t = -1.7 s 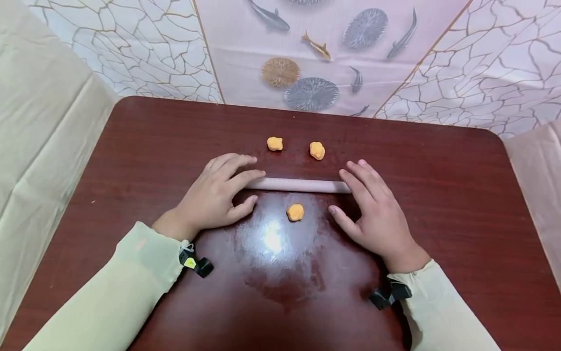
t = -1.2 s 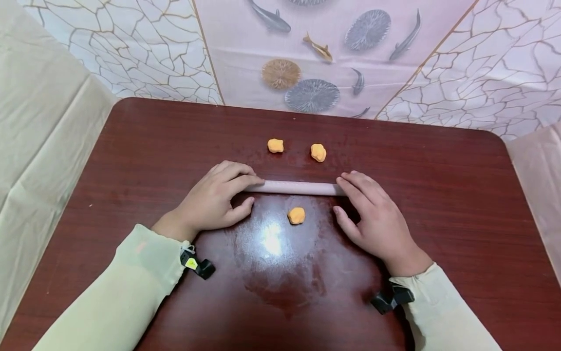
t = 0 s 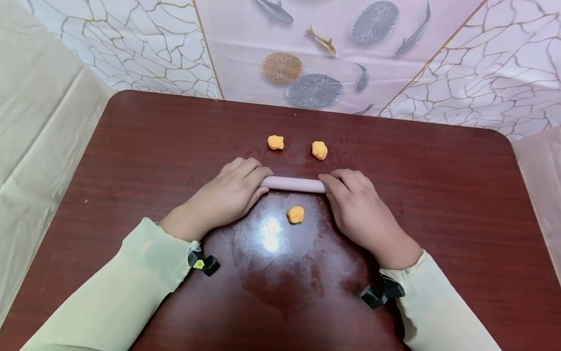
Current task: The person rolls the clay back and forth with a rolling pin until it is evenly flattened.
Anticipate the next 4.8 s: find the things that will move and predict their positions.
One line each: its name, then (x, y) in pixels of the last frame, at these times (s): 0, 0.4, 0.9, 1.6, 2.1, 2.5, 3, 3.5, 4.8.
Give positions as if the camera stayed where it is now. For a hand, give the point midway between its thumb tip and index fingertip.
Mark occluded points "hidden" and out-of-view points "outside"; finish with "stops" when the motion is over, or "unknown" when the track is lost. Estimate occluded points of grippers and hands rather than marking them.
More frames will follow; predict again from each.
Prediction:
pale pink rolling pin: (294, 184) (296, 200) (296, 219) (295, 214) (294, 214) (295, 210) (293, 205) (294, 200) (291, 187)
left hand: (276, 182) (279, 197) (273, 215) (272, 214) (284, 208) (289, 202) (291, 189) (292, 167) (285, 142)
right hand: (329, 185) (337, 201) (332, 218) (329, 212) (313, 213) (313, 204) (314, 189) (318, 169) (319, 147)

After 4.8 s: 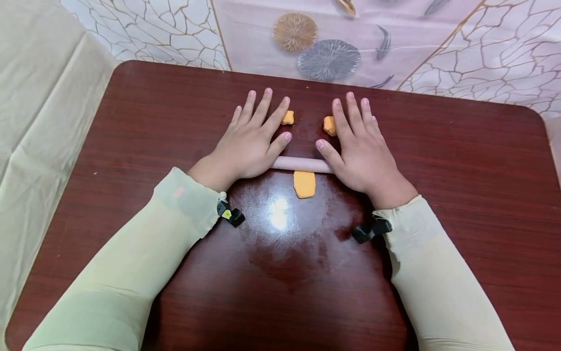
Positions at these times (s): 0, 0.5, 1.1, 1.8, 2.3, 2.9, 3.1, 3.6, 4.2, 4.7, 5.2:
pale pink rolling pin: (301, 164) (301, 166) (302, 174) (302, 192) (302, 205) (302, 209) (301, 209) (302, 203) (302, 198) (302, 191) (302, 182)
right hand: (332, 122) (330, 128) (325, 152) (322, 199) (322, 219) (321, 232) (320, 229) (319, 215) (319, 202) (319, 188) (321, 164)

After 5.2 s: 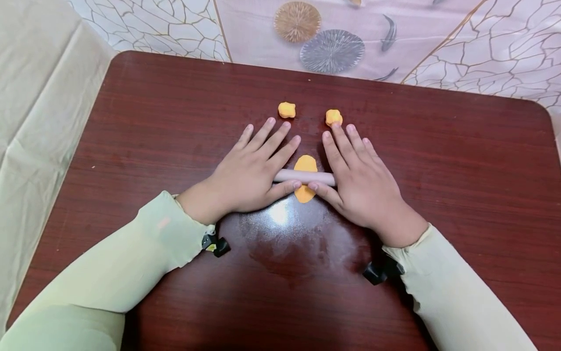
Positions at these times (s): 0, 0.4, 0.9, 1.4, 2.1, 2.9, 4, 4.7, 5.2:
pale pink rolling pin: (303, 176) (304, 170) (303, 164) (303, 159) (303, 162) (303, 171) (303, 191) (305, 197) (304, 190)
left hand: (304, 161) (305, 136) (303, 120) (299, 107) (304, 119) (305, 147) (296, 202) (299, 214) unknown
right hand: (323, 159) (324, 139) (328, 127) (329, 116) (327, 125) (321, 151) (317, 202) (318, 214) (315, 201)

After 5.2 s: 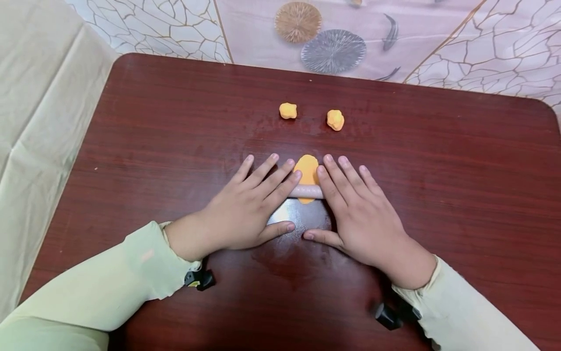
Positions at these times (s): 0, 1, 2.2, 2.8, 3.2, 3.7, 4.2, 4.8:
pale pink rolling pin: (305, 191) (305, 176) (304, 165) (305, 175) (305, 182) (306, 194) (306, 197) (305, 186)
right hand: (316, 201) (319, 166) (321, 144) (319, 166) (319, 184) (317, 210) (316, 215) (313, 194)

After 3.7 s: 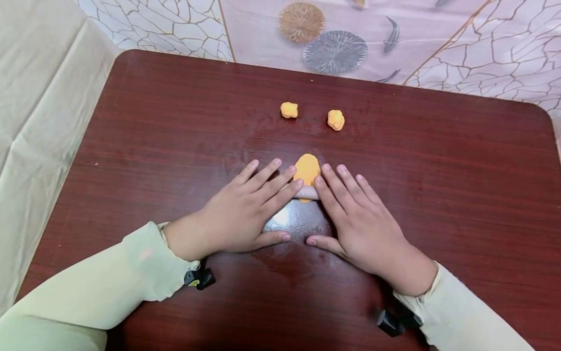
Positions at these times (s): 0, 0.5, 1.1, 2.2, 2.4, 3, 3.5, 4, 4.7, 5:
pale pink rolling pin: (306, 193) (306, 195) (305, 184) (305, 159) (304, 155) (308, 147) (309, 144) stops
left hand: (300, 210) (302, 215) (307, 190) (312, 123) (311, 117) (304, 149) (304, 144) stops
right hand: (317, 209) (316, 214) (313, 192) (320, 128) (320, 122) (320, 115) (318, 172) (309, 195) (313, 191) (308, 193)

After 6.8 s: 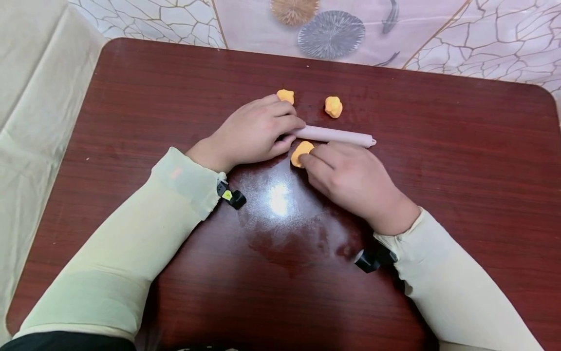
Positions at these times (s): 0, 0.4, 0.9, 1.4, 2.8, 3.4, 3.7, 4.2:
orange clay piece: (302, 155) (349, 112) (405, 111) (406, 118) stops
orange clay piece: (333, 107) (333, 107) (333, 107) (333, 107) (333, 111) (315, 156) (312, 160) (311, 158)
right hand: (311, 162) (361, 112) (421, 115) (414, 141) (336, 113) (316, 155) (318, 166) (317, 165)

